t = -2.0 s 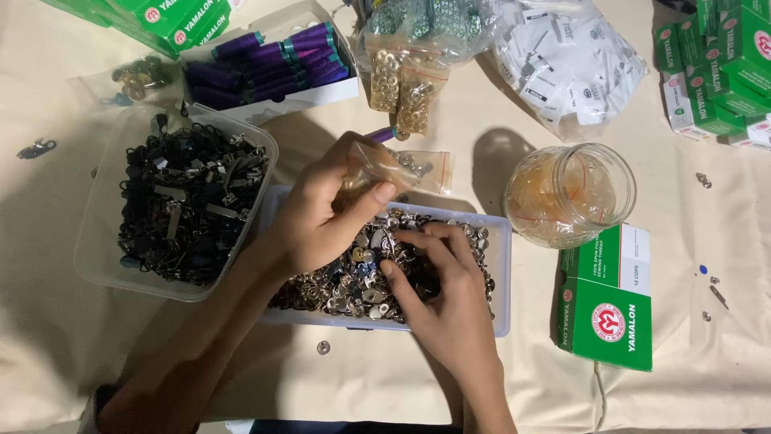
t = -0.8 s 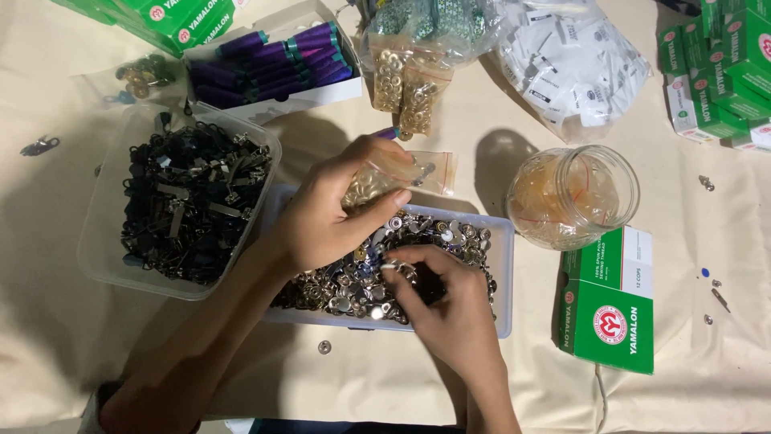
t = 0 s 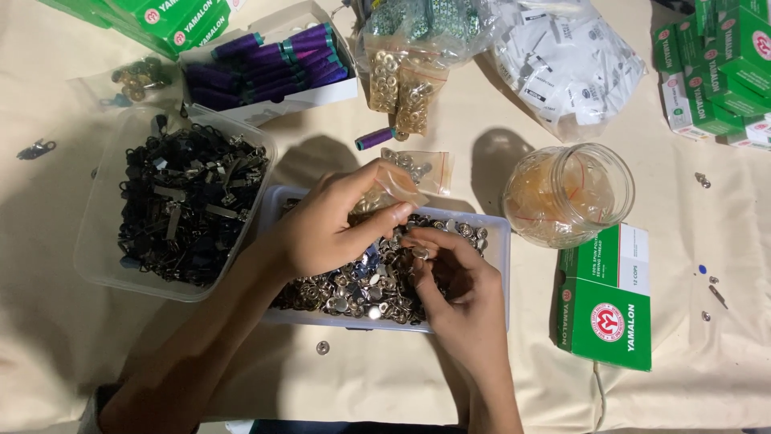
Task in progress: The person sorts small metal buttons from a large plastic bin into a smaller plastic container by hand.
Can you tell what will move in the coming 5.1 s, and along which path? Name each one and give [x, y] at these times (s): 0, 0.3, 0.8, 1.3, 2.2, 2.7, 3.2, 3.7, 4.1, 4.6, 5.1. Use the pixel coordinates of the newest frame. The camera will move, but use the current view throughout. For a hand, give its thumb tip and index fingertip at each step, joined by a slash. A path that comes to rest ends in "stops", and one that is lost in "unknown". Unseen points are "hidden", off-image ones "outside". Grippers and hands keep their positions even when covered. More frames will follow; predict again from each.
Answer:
small zip bag of gold metal buttons: [385, 189] [381, 185] [386, 197] [379, 194] [384, 196] [384, 207] [387, 214] [388, 220] [384, 210] [361, 179] [373, 183]
left hand: [406, 209]/[418, 196] [395, 203]/[402, 180] [403, 223]/[408, 196] [391, 214]/[403, 187] [393, 215]/[403, 191] [408, 242]/[405, 196] [410, 262]/[412, 200] [412, 279]/[415, 215] [401, 237]/[409, 206] [384, 179]/[389, 154] [396, 195]/[405, 193]
right hand: [417, 264]/[412, 232] [427, 247]/[431, 232] [444, 259]/[450, 229] [351, 292]/[428, 212] [414, 252]/[406, 231] [413, 268]/[409, 219] [414, 265]/[414, 219] [410, 265]/[407, 226] [426, 269]/[414, 226] [434, 259]/[415, 223] [424, 254]/[413, 239]

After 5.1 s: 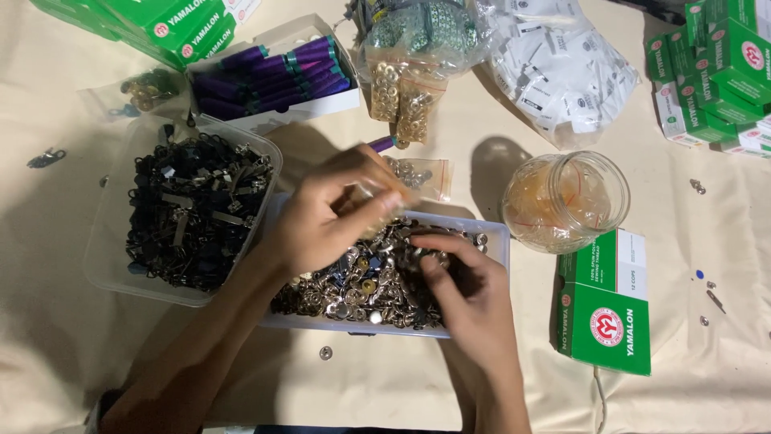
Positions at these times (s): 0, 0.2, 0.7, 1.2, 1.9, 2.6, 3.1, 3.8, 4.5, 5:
small zip bag of gold metal buttons: [376, 189] [390, 220] [410, 125] [392, 107] [399, 108] stops
small clear zip bag: hidden hidden hidden hidden hidden [630, 174] [420, 236] [433, 227] [412, 279] [420, 270]
left hand: [397, 201]/[406, 198] [411, 241]/[424, 234] [376, 163]/[376, 128] [394, 208]/[397, 199] [421, 253]/[397, 257] [421, 258]/[429, 238] [410, 264]/[410, 247] [401, 226]/[411, 196] [418, 273]/[440, 209] [411, 240]/[419, 230]
right hand: [425, 258]/[414, 243] [414, 260]/[428, 233] [435, 128]/[434, 122] [423, 124]/[426, 110] [587, 193]/[557, 211] [660, 212]/[653, 216] [454, 249]/[457, 253] [464, 240]/[466, 250] [433, 248]/[433, 233] [470, 234]/[459, 247]

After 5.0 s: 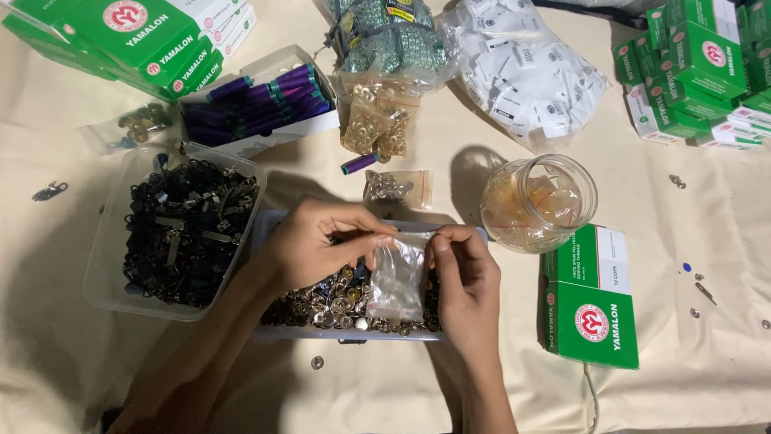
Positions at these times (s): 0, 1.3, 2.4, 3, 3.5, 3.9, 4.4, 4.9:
small clear zip bag: [398, 275] [412, 235] [377, 236] [374, 237] [374, 243] [371, 242] [361, 211] [370, 235]
left hand: [387, 247]/[395, 237] [411, 229]/[429, 235] [390, 254]/[403, 205] [394, 264]/[402, 196] [397, 267]/[403, 214] [394, 266]/[403, 213] [352, 215]/[381, 180] [391, 254]/[397, 209]
right hand: [443, 238]/[433, 251] [419, 251]/[422, 245] [399, 288]/[397, 272] [418, 257]/[406, 252] [416, 257]/[412, 250] [427, 255]/[422, 238] [402, 270]/[400, 262] [406, 261]/[403, 256]

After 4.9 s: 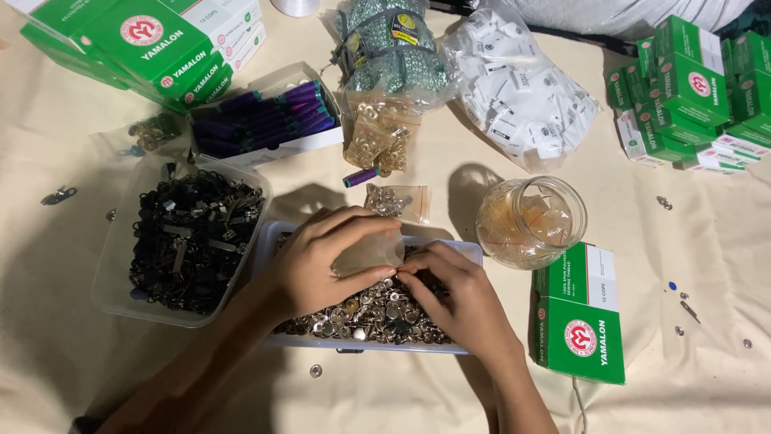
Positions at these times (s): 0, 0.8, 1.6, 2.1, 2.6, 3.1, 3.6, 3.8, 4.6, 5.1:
small clear zip bag: [370, 251] [371, 247] [376, 265] [368, 234] [365, 236] [360, 228] [358, 226] [361, 228] [372, 235] [346, 209]
left hand: [388, 270]/[396, 228] [391, 267]/[395, 224] [395, 290]/[405, 241] [370, 243]/[389, 219] [380, 250]/[386, 203] [381, 249]/[374, 197] [378, 245]/[379, 192] [379, 248]/[382, 193] [379, 248]/[389, 207] [346, 215]/[357, 176]
right hand: [403, 277]/[400, 271] [388, 283]/[386, 273] [420, 268]/[417, 258] [428, 260]/[421, 250] [409, 267]/[405, 256] [412, 269]/[392, 265] [373, 265]/[376, 250] [379, 266]/[376, 257] [415, 282]/[409, 233] [353, 288]/[344, 275]

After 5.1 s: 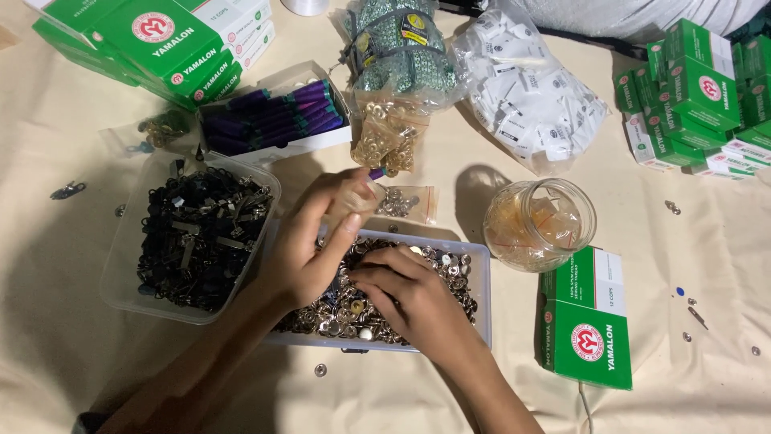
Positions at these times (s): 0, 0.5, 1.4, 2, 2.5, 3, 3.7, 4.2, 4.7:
small clear zip bag: [352, 207] [361, 215] [377, 227] [367, 220] [368, 219] [371, 226] [371, 226] [367, 217] [370, 217]
left hand: [353, 214]/[363, 175] [364, 222]/[378, 180] [377, 239]/[398, 205] [367, 227]/[386, 190] [369, 228]/[388, 192] [377, 237]/[393, 199] [377, 237]/[391, 199] [367, 223]/[380, 199] [368, 224]/[381, 200]
right hand: [358, 287]/[349, 275] [361, 288]/[352, 270] [423, 245]/[416, 227] [387, 259]/[387, 250] [388, 267]/[376, 252] [390, 266]/[388, 254] [395, 258]/[391, 251] [369, 281]/[366, 253] [375, 273]/[366, 248]

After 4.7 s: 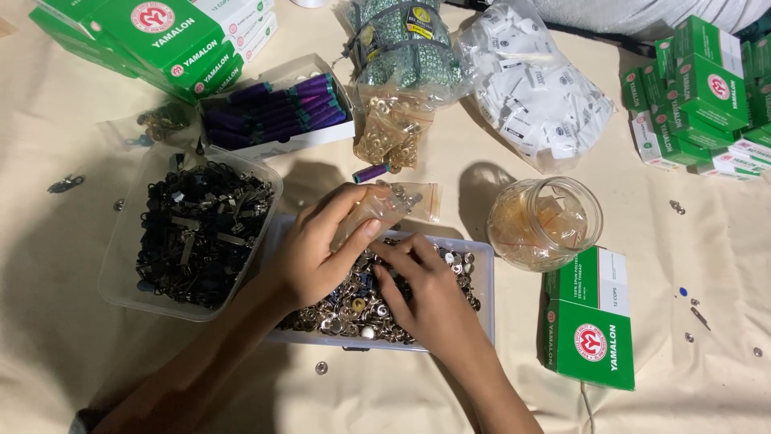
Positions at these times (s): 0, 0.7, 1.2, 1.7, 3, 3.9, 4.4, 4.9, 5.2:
small clear zip bag: [373, 213] [374, 221] [385, 245] [386, 239] [379, 237] [375, 224] stops
left hand: [372, 220]/[385, 196] [378, 228]/[390, 196] [398, 266]/[407, 217] [395, 253]/[407, 213] [392, 254]/[405, 208] [380, 234]/[393, 195] [389, 242]/[398, 196] stops
right hand: [378, 271]/[369, 245] [402, 254]/[393, 247] [442, 248]/[423, 231] [439, 265]/[441, 225] [440, 239]/[439, 233] [385, 263]/[378, 254] [382, 262]/[384, 256] [383, 260]/[380, 257] [438, 237]/[440, 236]

